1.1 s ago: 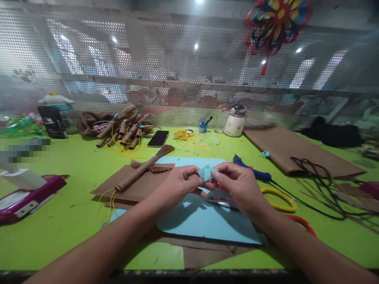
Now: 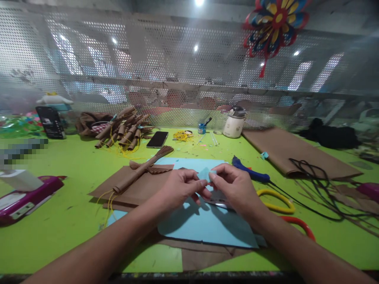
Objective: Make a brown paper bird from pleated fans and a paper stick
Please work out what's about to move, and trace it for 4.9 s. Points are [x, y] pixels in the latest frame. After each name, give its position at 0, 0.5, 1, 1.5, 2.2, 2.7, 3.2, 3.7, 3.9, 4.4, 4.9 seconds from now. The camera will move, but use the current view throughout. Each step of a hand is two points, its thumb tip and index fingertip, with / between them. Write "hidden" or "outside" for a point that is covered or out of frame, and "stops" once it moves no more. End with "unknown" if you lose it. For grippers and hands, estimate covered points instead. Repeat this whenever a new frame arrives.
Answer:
small light blue paper piece: [205, 174] [203, 174] [203, 176] [204, 175] [207, 172] [203, 177] [207, 180] stops
left hand: [214, 182]/[208, 189] [211, 180]/[206, 188] [208, 178]/[206, 188] [208, 177]/[203, 188] [209, 179]/[204, 187] [202, 176]/[199, 184] [207, 187]/[204, 196] [210, 188]/[209, 201] [211, 189]/[211, 202] [216, 189]/[211, 202] [215, 188]/[210, 200]
right hand: [210, 175]/[212, 179] [207, 174]/[214, 184] [207, 176]/[219, 189] [205, 178]/[216, 189] [206, 177]/[210, 184] [216, 169]/[212, 167] [215, 187]/[214, 186] [213, 181]/[217, 180] [212, 181]/[217, 181] [211, 180]/[212, 171] [212, 177]/[213, 186]

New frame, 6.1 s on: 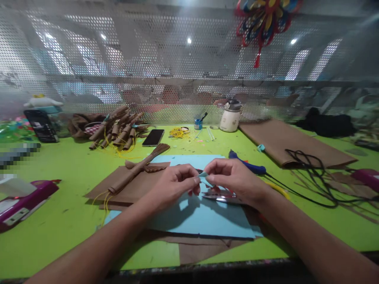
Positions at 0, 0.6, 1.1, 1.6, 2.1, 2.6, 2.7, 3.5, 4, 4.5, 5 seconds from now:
left hand: [203, 180]/[199, 185] [204, 176]/[202, 179] [202, 174]/[202, 179] [200, 175]/[200, 180] [198, 172]/[198, 178] [202, 171]/[197, 177] [203, 171]/[197, 177] [204, 173]/[199, 188] [201, 174]/[200, 185] [202, 177]/[200, 187] [205, 180]/[201, 193]
right hand: [207, 181]/[208, 179] [205, 176]/[201, 174] [206, 175]/[202, 172] [206, 179]/[200, 178] [208, 182]/[196, 179] [205, 178]/[200, 173] [205, 174]/[201, 173] [200, 180]/[201, 182] [206, 172]/[203, 176] [203, 172]/[207, 178] [203, 175]/[206, 183]

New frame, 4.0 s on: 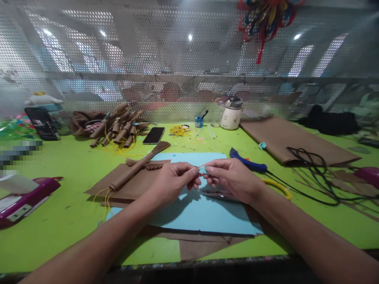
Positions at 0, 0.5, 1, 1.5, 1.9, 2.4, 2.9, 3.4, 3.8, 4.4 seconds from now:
left hand: [202, 171]/[201, 183] [202, 175]/[201, 185] [205, 178]/[201, 190] [203, 176]/[198, 186] [200, 174]/[200, 182] [204, 181]/[198, 187] [208, 180]/[198, 186] [207, 179]/[201, 189] [206, 177]/[198, 187] [205, 176]/[197, 187]
right hand: [206, 170]/[203, 174] [204, 169]/[207, 176] [203, 173]/[206, 181] [201, 173]/[209, 182] [203, 172]/[209, 182] [202, 174]/[207, 184] [201, 176]/[205, 182] [202, 175]/[207, 181] [201, 174]/[206, 180] [202, 171]/[205, 178]

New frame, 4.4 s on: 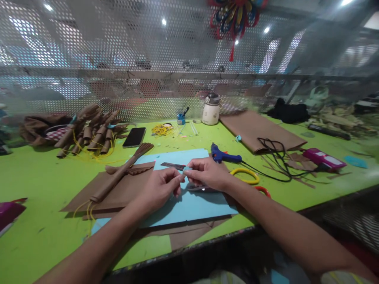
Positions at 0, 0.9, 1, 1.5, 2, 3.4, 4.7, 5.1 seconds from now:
small light blue paper piece: [185, 173] [176, 157] [175, 158] [161, 154] [139, 146] [152, 153] [155, 153] [156, 154]
scissors with red and yellow handles: [224, 186] [227, 187] [227, 189] [238, 178] [181, 177] [171, 183] [172, 181] [174, 181]
left hand: [187, 176]/[181, 187] [177, 165]/[178, 172] [176, 165]/[177, 172] [163, 160]/[167, 164] [142, 156]/[149, 162] [153, 161]/[155, 172] stops
right hand: [184, 172]/[188, 177] [250, 190]/[233, 180] [250, 192]/[228, 182] [242, 189]/[231, 175] [174, 191]/[178, 181] [166, 193]/[164, 185] [175, 193]/[168, 179] [176, 194]/[170, 180]

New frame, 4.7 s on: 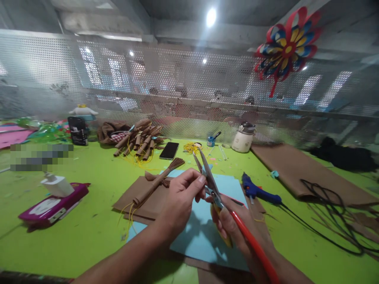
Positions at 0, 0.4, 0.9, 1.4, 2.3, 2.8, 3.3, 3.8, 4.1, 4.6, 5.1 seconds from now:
small light blue paper piece: [207, 171] [206, 172] [208, 173] [208, 174] [208, 176] [205, 177] [211, 181] [209, 182] [211, 184] [216, 199] [214, 197]
scissors with red and yellow handles: [219, 202] [220, 203] [222, 206] [223, 205] [224, 206] [233, 191] [253, 203] [276, 228] [275, 219] [290, 224] [290, 224]
left hand: [205, 177]/[204, 190] [205, 178]/[204, 190] [205, 179]/[204, 191] [205, 180]/[204, 192] [204, 182]/[202, 194] [207, 180]/[206, 191] [218, 186]/[213, 194] [217, 186]/[211, 195] [219, 188]/[211, 196] [226, 204]/[218, 213] [223, 200]/[215, 211]
right hand: [222, 216]/[209, 198] [221, 217]/[210, 200] [223, 217]/[208, 205] [224, 216]/[210, 208] [225, 215]/[211, 209] [230, 196]/[221, 197] [254, 211]/[247, 197] [308, 242]/[276, 225] [302, 233]/[278, 214] [221, 204]/[219, 204] [218, 197]/[216, 198]

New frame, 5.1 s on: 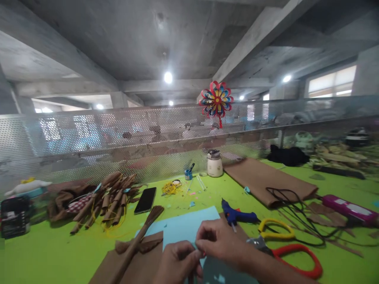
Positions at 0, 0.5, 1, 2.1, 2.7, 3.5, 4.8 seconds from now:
left hand: [204, 248]/[203, 266] [197, 250]/[199, 262] [202, 253]/[208, 263] [201, 248]/[207, 264] [200, 248]/[204, 262] [203, 243]/[201, 255] [204, 246]/[204, 256]
right hand: [201, 246]/[198, 249] [194, 245]/[198, 247] [198, 248]/[205, 250] [204, 251]/[206, 250] [202, 244]/[205, 248] [202, 249]/[208, 251] [204, 247]/[209, 247]

